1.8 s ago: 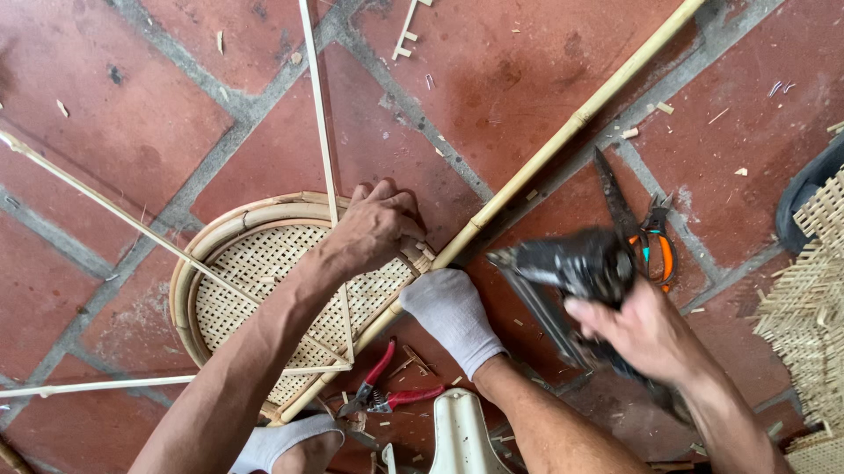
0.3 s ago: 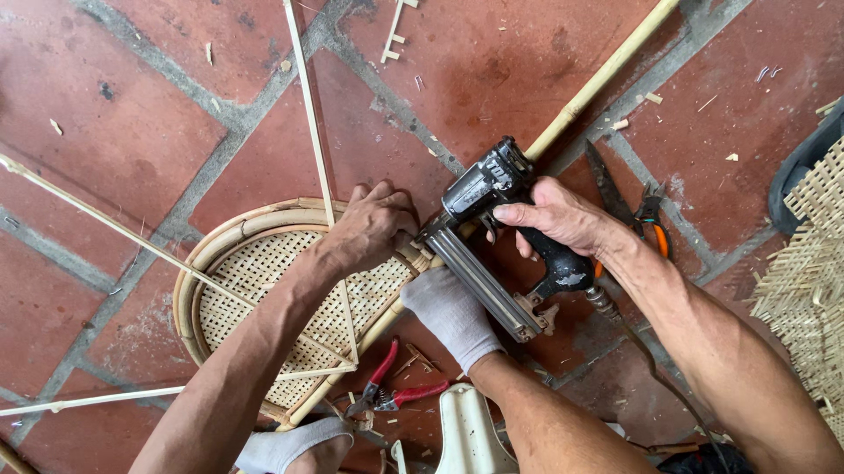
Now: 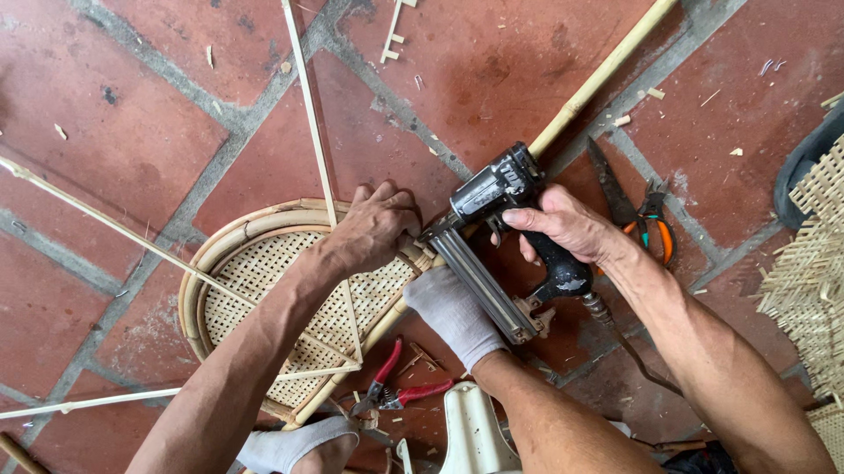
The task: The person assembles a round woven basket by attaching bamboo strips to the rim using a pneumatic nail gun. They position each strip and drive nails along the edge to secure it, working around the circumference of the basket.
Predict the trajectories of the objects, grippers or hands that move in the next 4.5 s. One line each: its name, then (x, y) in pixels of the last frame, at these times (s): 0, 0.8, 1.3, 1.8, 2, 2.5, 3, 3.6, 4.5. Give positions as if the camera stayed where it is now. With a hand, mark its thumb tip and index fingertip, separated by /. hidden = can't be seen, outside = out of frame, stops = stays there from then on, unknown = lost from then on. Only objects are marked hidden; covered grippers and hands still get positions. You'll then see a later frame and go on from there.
black pneumatic nail gun: (504, 213) (504, 215) (505, 222) (500, 216) (497, 212) (495, 210) (487, 204) (502, 194) (503, 207)
left hand: (400, 240)/(411, 237) (396, 230)/(411, 231) (404, 222)/(415, 229) (398, 225)/(408, 236) (391, 227)/(409, 234) (394, 226)/(402, 239) (401, 220)/(411, 231) (299, 294)/(292, 283) (305, 270)/(313, 265)
right hand: (507, 214)/(495, 220) (506, 219)/(497, 226) (509, 232)/(504, 239) (503, 223)/(501, 236) (499, 218)/(500, 234) (498, 217)/(501, 227) (491, 213)/(493, 223) (510, 211)/(504, 216) (508, 220)/(507, 225)

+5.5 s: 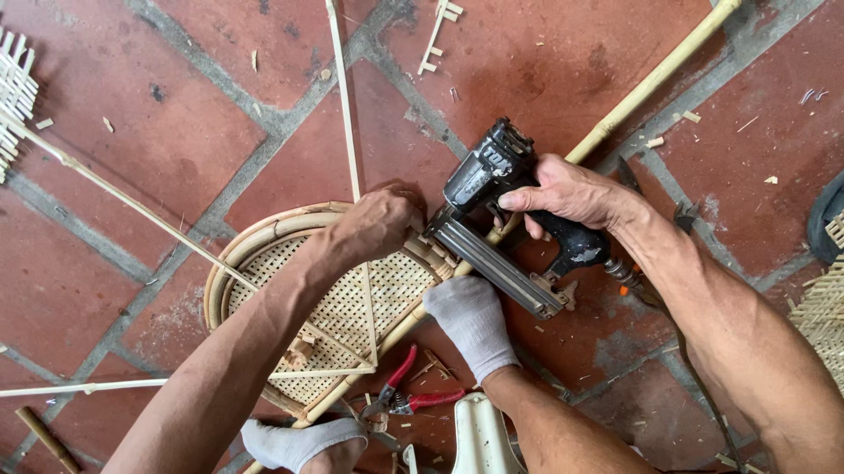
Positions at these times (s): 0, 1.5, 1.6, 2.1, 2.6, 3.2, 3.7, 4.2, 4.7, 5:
black pneumatic nail gun: (496, 192) (553, 206) (555, 205) (550, 202) (502, 175) (482, 172) (482, 172) (482, 169) (480, 174) (529, 153)
left hand: (396, 212)/(414, 221) (325, 301)/(316, 297) (332, 290)/(326, 288) (413, 220)/(416, 219) (411, 215)/(415, 216) (405, 214)/(408, 220) (410, 217)/(412, 220) (408, 214)/(414, 222) (405, 216)/(412, 218) (309, 276)/(296, 265)
right hand: (504, 202)/(503, 204) (561, 217)/(538, 205) (562, 217)/(541, 201) (556, 220)/(538, 210) (506, 189)/(502, 193) (492, 182)/(490, 187) (491, 183)/(488, 184) (489, 183)/(486, 182) (493, 190)/(497, 186) (534, 165)/(518, 160)

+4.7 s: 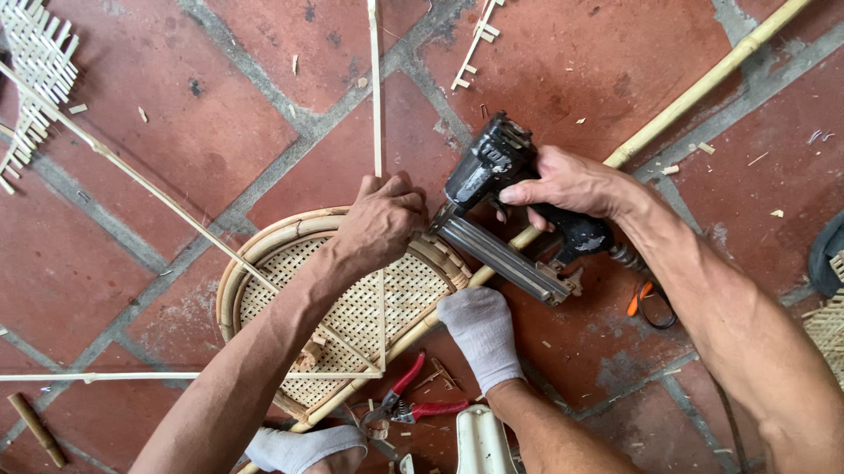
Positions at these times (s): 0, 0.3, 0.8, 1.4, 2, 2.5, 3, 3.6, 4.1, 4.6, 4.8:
black pneumatic nail gun: (494, 184) (543, 167) (560, 163) (546, 162) (545, 166) (494, 160) (481, 164) (476, 162) (469, 160) (466, 149) (472, 151)
left hand: (416, 220)/(422, 223) (316, 273)/(304, 261) (271, 308)/(263, 298) (328, 295)/(323, 298) (411, 214)/(422, 210) (403, 222)/(412, 220) (402, 224)/(412, 222) (403, 225)/(412, 223) (404, 225)/(413, 225) (401, 226)/(412, 222) (395, 224)/(411, 221)
right hand: (507, 199)/(508, 198) (548, 179)/(532, 173) (565, 181)/(553, 182) (551, 173)/(551, 188) (551, 182)/(548, 192) (504, 177)/(504, 179) (491, 176)/(491, 174) (487, 174)/(487, 172) (481, 173)/(491, 177) (478, 164)/(486, 166) (491, 162)/(486, 160)

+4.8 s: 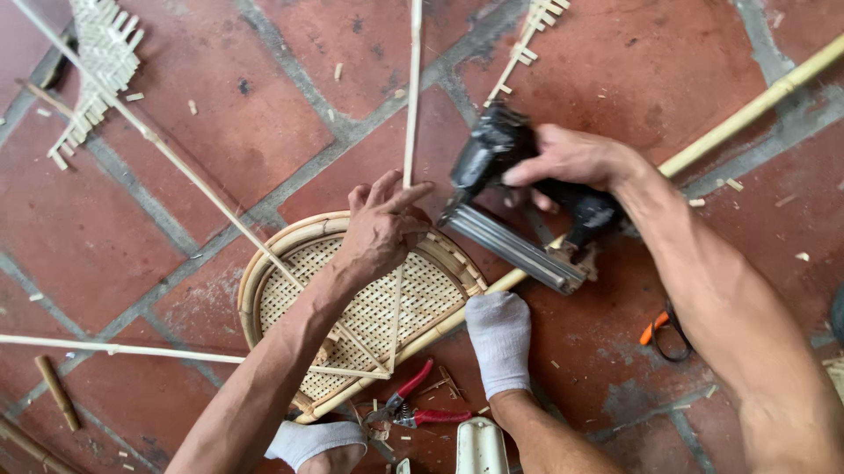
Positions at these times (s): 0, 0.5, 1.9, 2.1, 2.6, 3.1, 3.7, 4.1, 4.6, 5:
black pneumatic nail gun: (498, 169) (583, 156) (505, 177) (500, 178) (483, 175) (484, 173) (482, 170) stops
left hand: (418, 233)/(433, 232) (344, 318)/(334, 302) (419, 231)/(420, 227) (422, 229)/(428, 228) (419, 226)/(431, 206) (419, 218)/(428, 195) (420, 217)/(428, 204) (419, 222)/(424, 207) stops
right hand: (516, 180)/(512, 178) (587, 165)/(571, 156) (518, 190)/(515, 194) (508, 192)/(508, 194) (492, 192)/(495, 195) (494, 191)/(499, 193) (494, 182)/(500, 181) (488, 179)/(502, 178) (490, 180)/(500, 177) (483, 186)/(504, 189)

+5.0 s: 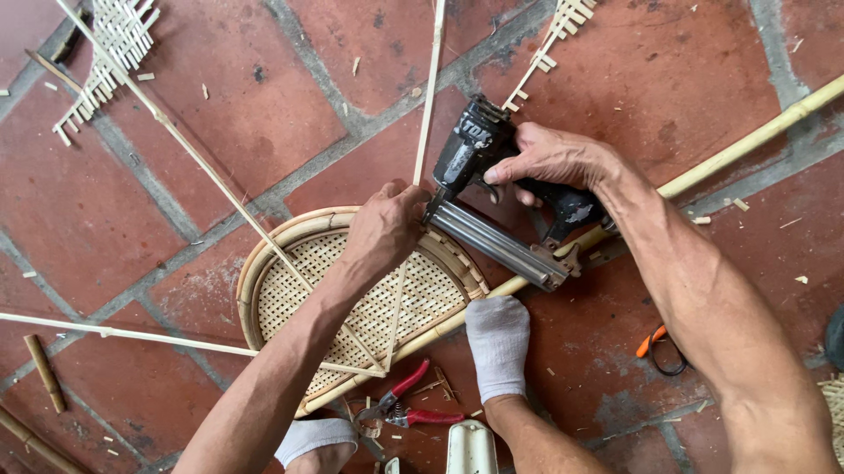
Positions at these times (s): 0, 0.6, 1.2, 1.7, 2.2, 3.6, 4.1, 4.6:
black pneumatic nail gun: (480, 165) (582, 197) (587, 234) (554, 229) (531, 227) (433, 189) stops
left hand: (417, 210)/(423, 199) (290, 332)/(285, 321) (346, 329)/(344, 326) (327, 306)/(337, 317) (358, 267)/(360, 256) (393, 251)/(400, 242) stops
right hand: (488, 180)/(506, 185) (583, 218)/(577, 213) (574, 248)/(607, 239) (540, 243)/(579, 219) (536, 266)/(567, 225) (432, 216)/(469, 217) (435, 205)/(454, 199) (441, 205)/(454, 204)

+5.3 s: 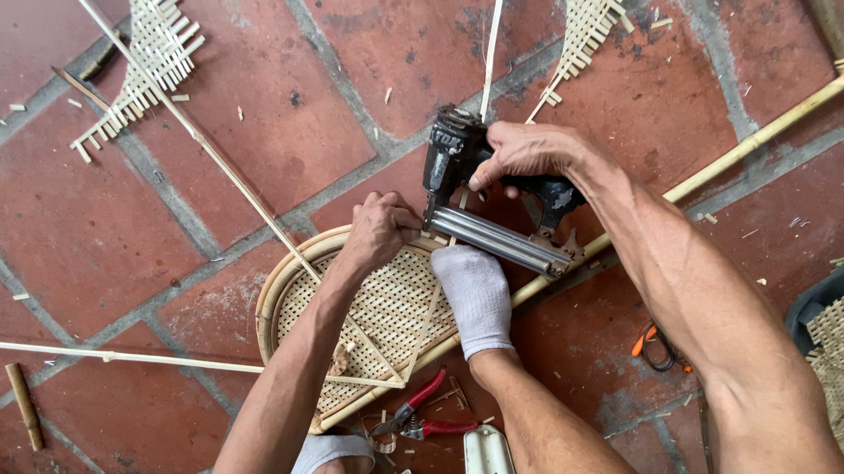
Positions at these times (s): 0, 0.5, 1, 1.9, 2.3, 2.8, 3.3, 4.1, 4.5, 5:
black pneumatic nail gun: (464, 171) (470, 165) (444, 157) (447, 155) (476, 146) (484, 161) (479, 165) (473, 164) (467, 162) (487, 148)
left hand: (414, 233)/(419, 227) (422, 242)/(416, 235) (439, 255)/(445, 241) (389, 325)/(386, 321) (430, 232)/(434, 223) (428, 234)/(432, 223) (429, 232)/(432, 223) (431, 233)/(433, 224) (429, 234)/(433, 226) (361, 287)/(356, 281)
right hand: (472, 182)/(497, 165) (474, 179)/(477, 171) (481, 187)/(489, 149) (481, 183)/(495, 150) (492, 174)/(502, 140) (494, 174)/(502, 167) (486, 180)/(493, 165) (482, 181)/(495, 164) (480, 181)/(497, 174) (503, 178)/(519, 158)

